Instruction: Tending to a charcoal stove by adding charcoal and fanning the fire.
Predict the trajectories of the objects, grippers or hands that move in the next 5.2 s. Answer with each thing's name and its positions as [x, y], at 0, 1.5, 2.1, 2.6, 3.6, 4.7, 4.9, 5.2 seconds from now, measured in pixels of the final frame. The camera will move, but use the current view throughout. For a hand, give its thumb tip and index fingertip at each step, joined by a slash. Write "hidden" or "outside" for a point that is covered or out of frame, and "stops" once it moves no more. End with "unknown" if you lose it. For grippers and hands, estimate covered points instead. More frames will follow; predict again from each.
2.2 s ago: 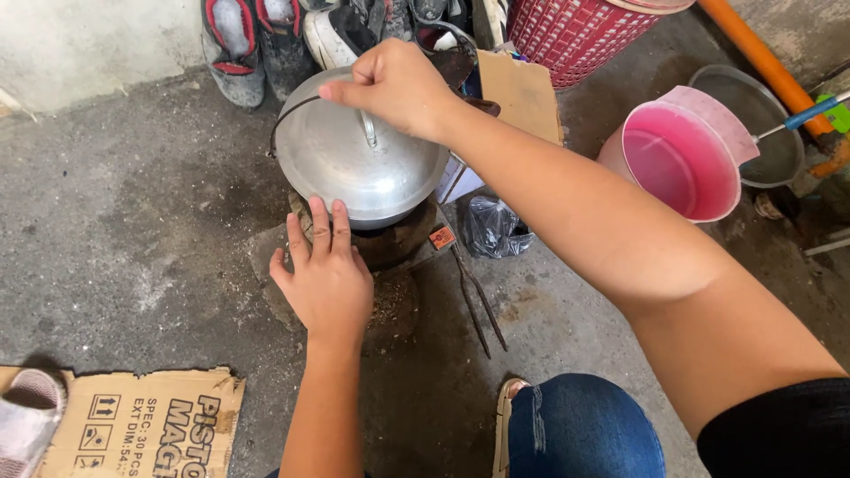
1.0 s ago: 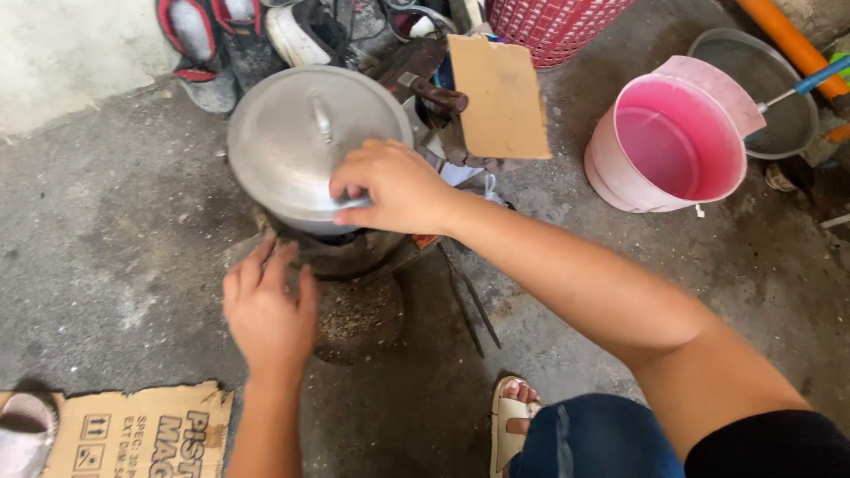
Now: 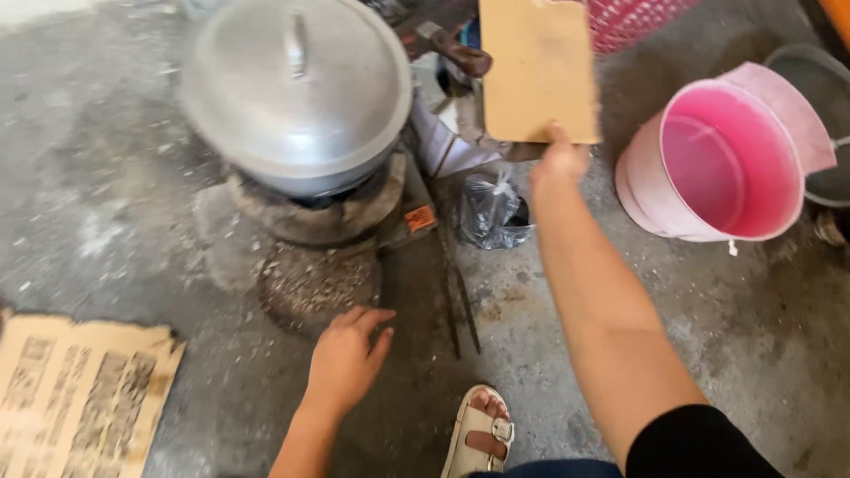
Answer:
small plain brown cardboard piece: [538, 69] [439, 424] [426, 437] [431, 448] [437, 425] outside [377, 474] [401, 451]
left hand: [388, 328]/[390, 311] [287, 341]/[287, 334] [305, 331]/[305, 318] [304, 335]/[305, 321] [293, 335]/[294, 318] [305, 331]/[305, 314] stops
right hand: [554, 118]/[576, 112] [419, 422]/[430, 411] [423, 423]/[440, 419] [420, 418]/[431, 412] [426, 408]/[433, 395] [429, 409]/[439, 403] [433, 404]/[443, 399] [431, 403]/[445, 399]

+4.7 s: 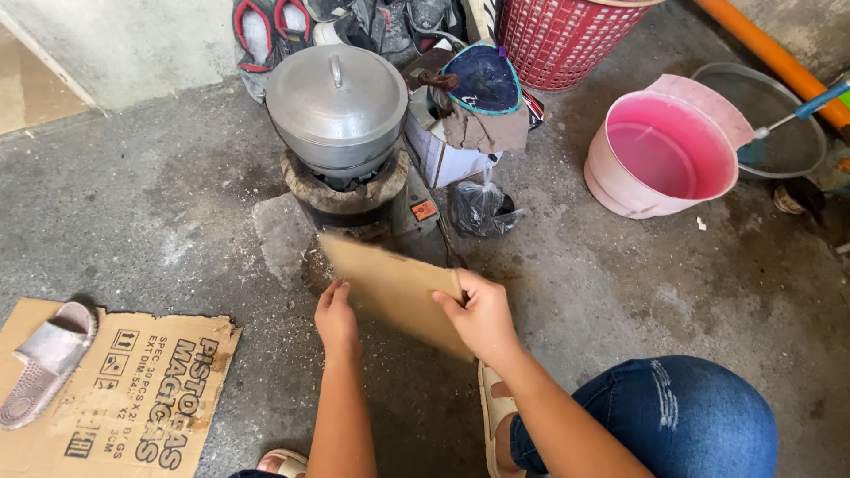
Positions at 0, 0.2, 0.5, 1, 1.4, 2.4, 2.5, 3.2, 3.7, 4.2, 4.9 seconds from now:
small plain brown cardboard piece: [398, 292] [405, 292] [419, 278] [442, 255] [413, 292] [420, 274] [407, 282] [407, 289] [401, 296] [432, 268] [419, 291]

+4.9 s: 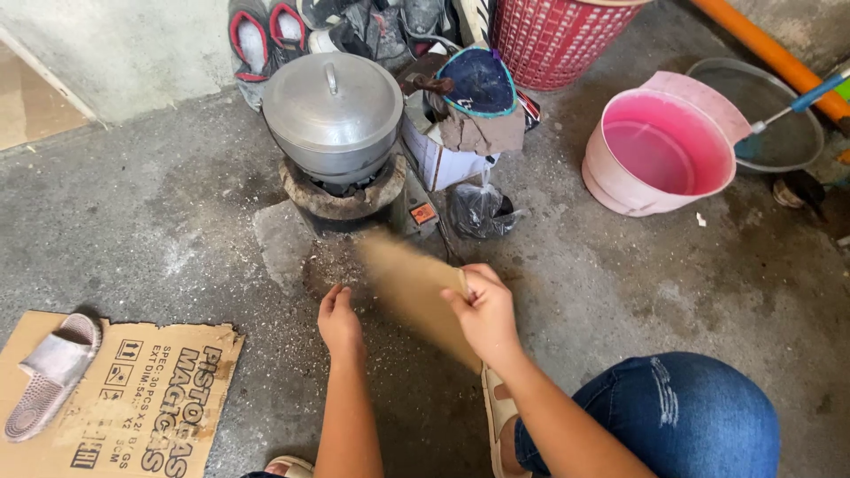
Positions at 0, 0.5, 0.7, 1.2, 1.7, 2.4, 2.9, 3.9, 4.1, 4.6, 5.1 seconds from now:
small plain brown cardboard piece: [418, 292] [396, 299] [425, 302] [423, 295] [459, 270] [396, 298] [473, 267] [455, 257] [447, 253] stops
left hand: [346, 289]/[342, 283] [342, 289]/[338, 282] [338, 287]/[339, 281] [334, 286]/[334, 280] [338, 288]/[335, 281] [341, 290]/[340, 284] [341, 296]/[340, 289] [357, 327]/[356, 325] [357, 322]/[357, 321] [363, 315]/[363, 319] [359, 322]/[359, 322]
right hand: [444, 293]/[459, 296] [436, 295]/[453, 303] [440, 304]/[452, 310] [438, 313]/[450, 318] [448, 305]/[465, 312] [442, 311]/[456, 320] [459, 299]/[477, 316] [461, 273]/[466, 285] [453, 274]/[456, 274] [447, 274]/[452, 275] [448, 280]/[453, 290]

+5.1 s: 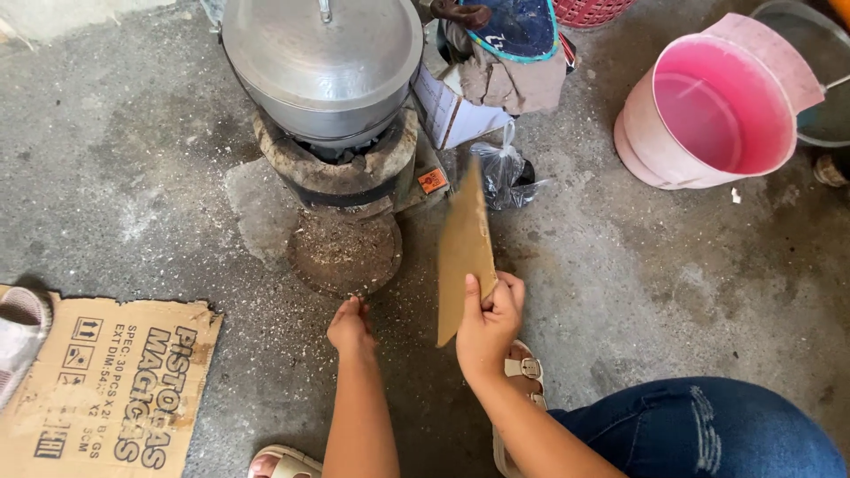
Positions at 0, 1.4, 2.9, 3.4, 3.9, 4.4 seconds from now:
small plain brown cardboard piece: [465, 252] [476, 277] [457, 262] [451, 260] [503, 231] [517, 212]
left hand: [353, 298]/[353, 299] [317, 260]/[325, 253] [341, 256]/[329, 239] [347, 262]/[334, 244] [347, 260]/[335, 244] [352, 260]/[342, 245]
right hand: [468, 280]/[472, 291] [480, 305]/[515, 319] [519, 251]/[543, 259] [514, 255]/[519, 259] [524, 242]/[547, 257] [516, 247]/[533, 259]

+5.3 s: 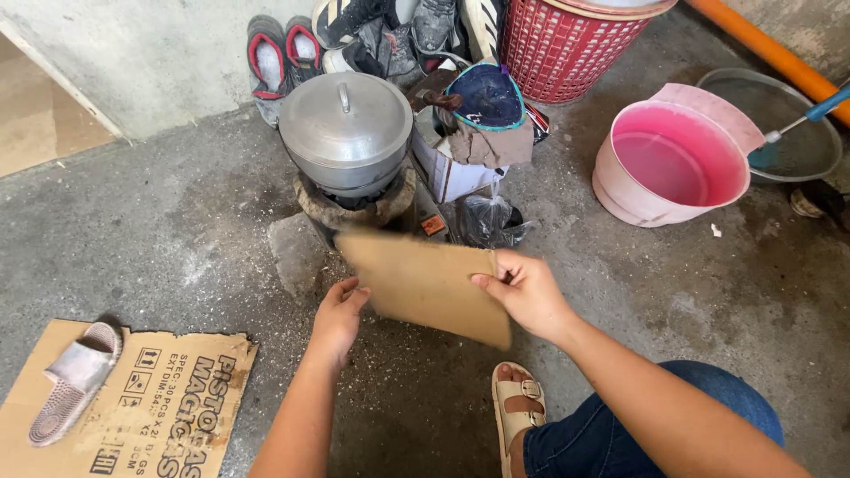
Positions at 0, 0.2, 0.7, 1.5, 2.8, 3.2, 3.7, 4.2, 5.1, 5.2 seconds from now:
small plain brown cardboard piece: [428, 284] [449, 262] [477, 256] [485, 262] [467, 249] [492, 250] [477, 257] [432, 286] [467, 266] [447, 276]
left hand: [365, 289]/[357, 279] [365, 289]/[357, 279] [368, 291]/[360, 281] [371, 291]/[362, 281] [372, 293]/[361, 283] [370, 293]/[357, 282] [306, 278]/[312, 280] [310, 283]/[332, 284] stops
right hand: [481, 274]/[489, 277] [478, 272]/[493, 276] [484, 268]/[498, 275] [490, 264]/[510, 270] [489, 254]/[506, 265] [492, 253]/[498, 262] [485, 267]/[493, 272] [476, 282]/[506, 289] stops

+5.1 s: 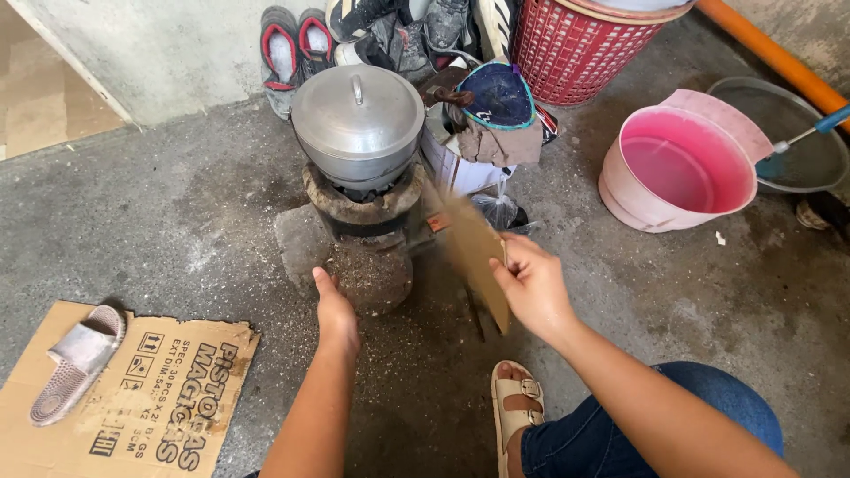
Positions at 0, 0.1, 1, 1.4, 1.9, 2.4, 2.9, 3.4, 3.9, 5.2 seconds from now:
small plain brown cardboard piece: [474, 258] [454, 267] [434, 286] [475, 264] [440, 278] [483, 235] [390, 272] [419, 266] [423, 288] [483, 266]
left hand: [316, 271]/[335, 275] [316, 270]/[335, 274] [326, 272]/[343, 276] [330, 269]/[348, 280] [327, 270]/[345, 278] [338, 266]/[344, 277] [375, 270]/[376, 265] [376, 303]/[372, 290] [347, 319]/[355, 311] [348, 323]/[354, 318]
right hand: [486, 270]/[500, 278] [484, 274]/[505, 281] [483, 276]/[500, 284] [484, 269]/[485, 267] [488, 266]/[514, 276] [500, 251]/[516, 261] [437, 325]/[449, 292] [459, 307]/[457, 314] [452, 326]/[469, 327] [478, 304]/[486, 309]

